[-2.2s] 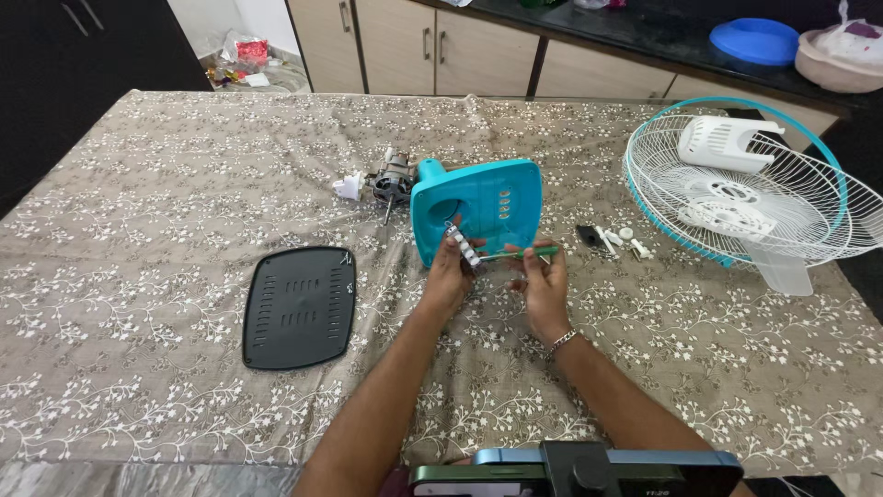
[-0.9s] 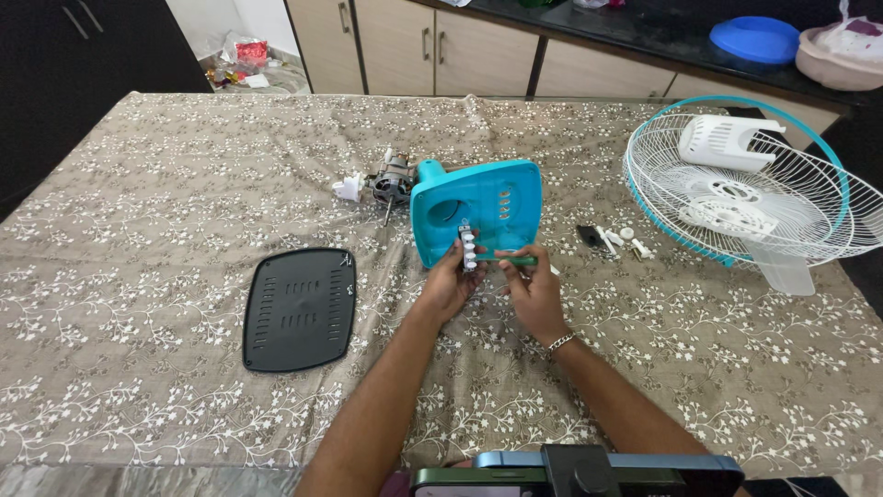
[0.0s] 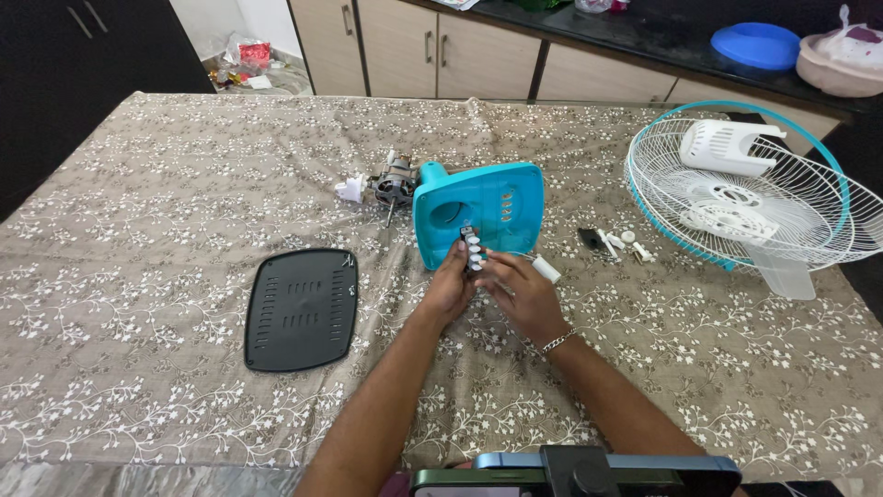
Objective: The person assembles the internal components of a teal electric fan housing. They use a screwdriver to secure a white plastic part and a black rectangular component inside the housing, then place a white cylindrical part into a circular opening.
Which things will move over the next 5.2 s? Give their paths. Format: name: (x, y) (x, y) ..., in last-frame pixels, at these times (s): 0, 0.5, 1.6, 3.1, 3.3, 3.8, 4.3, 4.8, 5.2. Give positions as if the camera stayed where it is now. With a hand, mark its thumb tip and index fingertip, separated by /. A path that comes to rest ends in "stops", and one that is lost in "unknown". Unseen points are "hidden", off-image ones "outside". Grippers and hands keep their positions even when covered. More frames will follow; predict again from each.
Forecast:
green-handled screwdriver: (502, 265) (498, 270) (495, 267) (520, 249) (514, 254) (502, 257) (500, 265) (497, 261) (511, 250)
right hand: (485, 283)/(489, 266) (487, 280)/(487, 257) (485, 280)/(488, 245) (517, 251)/(527, 243) (508, 257)/(520, 247) (491, 266)/(492, 243) (489, 271)/(485, 253) (483, 271)/(490, 247) (509, 252)/(511, 239)

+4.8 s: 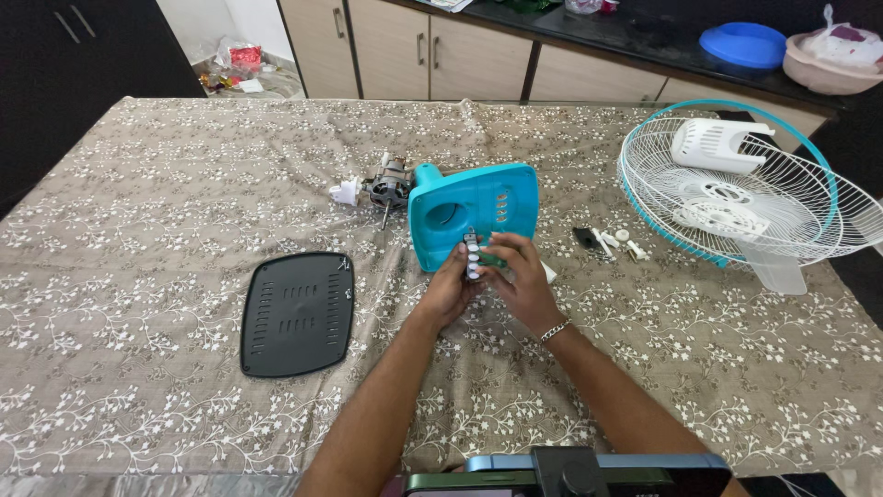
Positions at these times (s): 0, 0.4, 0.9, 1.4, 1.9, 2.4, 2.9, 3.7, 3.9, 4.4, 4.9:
black switch block with white buttons: (472, 257) (471, 258) (482, 272) (484, 273) (488, 273) (468, 260) (465, 259) (484, 261) (483, 262) (479, 258) (469, 256)
green-handled screwdriver: (495, 261) (509, 250) (525, 254) (523, 257) (524, 260) (525, 270) (520, 263) (517, 274) (514, 273) (512, 272) (530, 264)
left hand: (459, 247)/(480, 242) (460, 246)/(480, 241) (479, 252)/(495, 267) (481, 254)/(497, 267) (482, 255)/(498, 262) (457, 244)/(477, 246) (458, 243)/(479, 242) (493, 268)/(494, 247) (493, 269)/(493, 247) (491, 267)/(488, 246) (477, 254)/(475, 239)
right hand: (482, 271)/(489, 247) (507, 253)/(509, 239) (506, 251)/(500, 253) (505, 252)/(503, 256) (508, 252)/(502, 252) (543, 249)/(524, 254) (527, 262)/(525, 252) (499, 275)/(493, 274) (495, 271)/(491, 272) (494, 268)/(495, 266) (512, 261)/(505, 260)

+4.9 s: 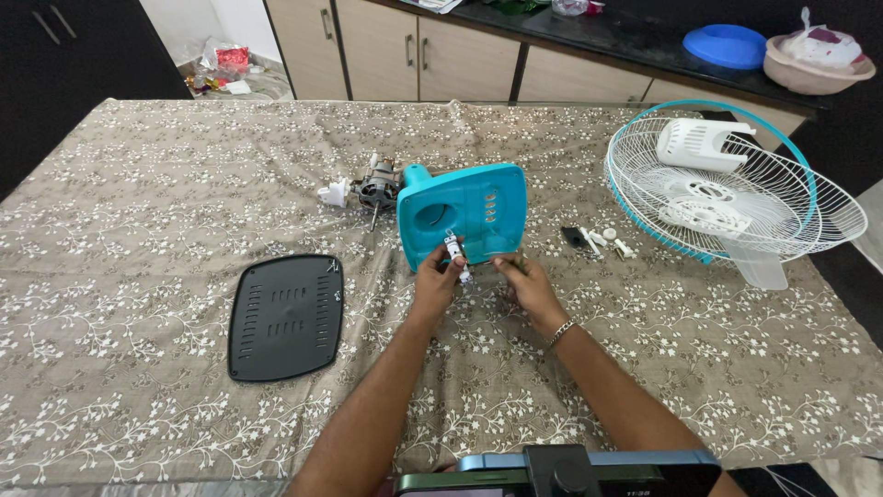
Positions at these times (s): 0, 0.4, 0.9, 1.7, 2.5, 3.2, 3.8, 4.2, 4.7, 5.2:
black switch block with white buttons: (457, 257) (461, 255) (464, 256) (468, 260) (469, 261) (471, 262) (474, 264) (450, 247) (453, 246) (473, 260)
green-handled screwdriver: (517, 264) (499, 273) (499, 275) (500, 269) (502, 265) (505, 263) (501, 262) (499, 264) (516, 260) (506, 269)
left hand: (464, 255)/(463, 240) (472, 259)/(465, 238) (474, 264)/(469, 238) (479, 268)/(472, 241) (482, 272)/(473, 241) (481, 271)/(476, 245) (484, 275)/(479, 252) (444, 245)/(446, 233) (455, 250)/(445, 233) (476, 273)/(468, 246)
right hand: (499, 261)/(492, 261) (479, 275)/(476, 274) (480, 275)/(482, 274) (482, 270)/(476, 266) (484, 262)/(479, 262) (488, 258)/(482, 258) (485, 260)/(483, 261) (500, 254)/(492, 254) (489, 268)/(490, 254) (479, 276)/(484, 251)

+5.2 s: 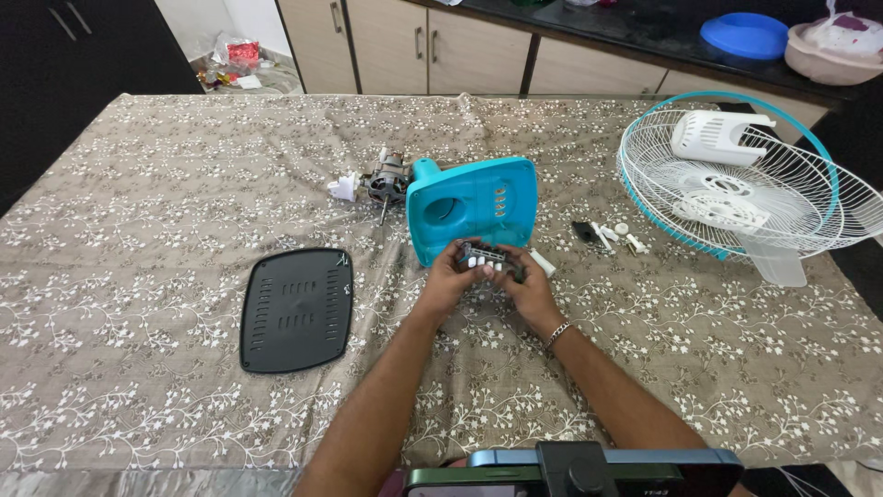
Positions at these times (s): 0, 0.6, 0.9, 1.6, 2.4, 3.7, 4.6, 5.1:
black switch block with white buttons: (484, 258) (493, 266) (494, 266) (492, 266) (491, 266) (471, 254) (453, 245) (460, 246)
green-handled screwdriver: (517, 268) (525, 278) (529, 282) (527, 280) (521, 286) (523, 265) (497, 286) (499, 284)
left hand: (488, 271)/(479, 244) (482, 280)/(478, 245) (484, 283)/(476, 253) (486, 282)/(476, 251) (483, 276)/(470, 250) (476, 256)/(475, 241) (459, 243)/(454, 234) (468, 247)/(460, 234)
right hand: (491, 275)/(496, 250) (498, 283)/(508, 245) (503, 285)/(512, 246) (500, 283)/(508, 255) (494, 288)/(503, 255) (505, 265)/(504, 252) (499, 271)/(483, 273) (500, 269)/(482, 275)

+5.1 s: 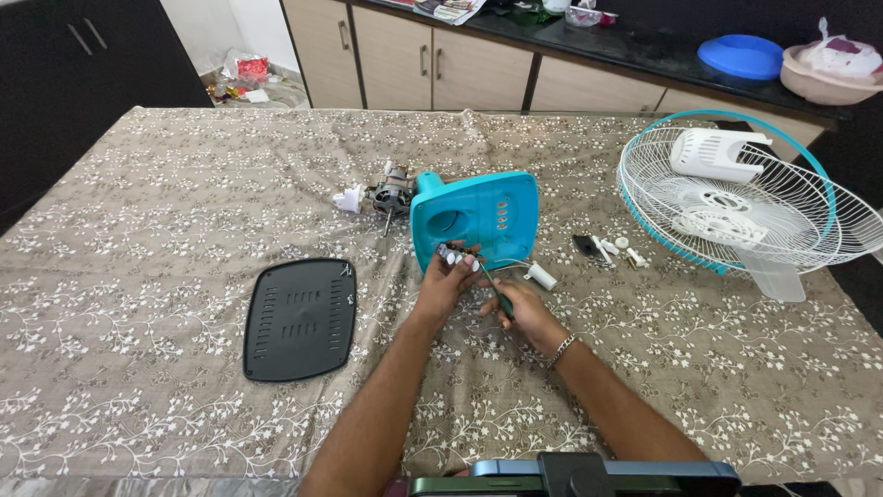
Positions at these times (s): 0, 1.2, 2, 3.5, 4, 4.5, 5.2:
black switch block with white buttons: (459, 257) (467, 269) (473, 269) (473, 267) (469, 265) (463, 259) (472, 262)
green-handled screwdriver: (498, 294) (503, 273) (503, 271) (513, 257) (509, 258) (522, 249) (516, 253)
left hand: (468, 258)/(460, 245) (476, 264)/(478, 254) (490, 273)/(485, 247) (478, 267)/(476, 246) (478, 265)/(472, 242) (443, 246)/(469, 238) (457, 252)/(470, 238)
right hand: (499, 279)/(482, 286) (501, 276)/(495, 269) (501, 271)/(497, 271) (505, 261)/(504, 250) (498, 263)/(503, 253) (521, 246)/(523, 241) (515, 250)/(514, 248)

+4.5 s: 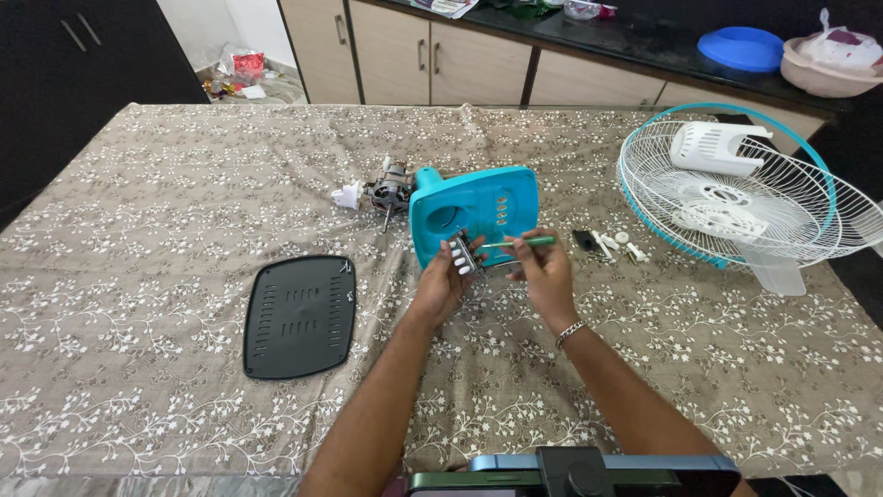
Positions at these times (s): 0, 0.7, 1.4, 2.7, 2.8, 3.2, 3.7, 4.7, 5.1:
green-handled screwdriver: (521, 243) (516, 247) (531, 245) (501, 268) (497, 270) (499, 267) (504, 261) (520, 258) (514, 262)
left hand: (442, 241)/(468, 232) (456, 246)/(469, 232) (436, 238)/(469, 233) (459, 261)/(463, 232) (458, 258)/(465, 232) (469, 265)/(474, 231) (459, 249)/(465, 232) stops
right hand: (521, 240)/(522, 235) (515, 244)/(514, 242) (540, 235)/(527, 242) (473, 286)/(492, 263) (471, 287)/(489, 260) (472, 281)/(490, 257) (487, 273)/(498, 271) (516, 258)/(515, 255) (503, 263)/(507, 257)

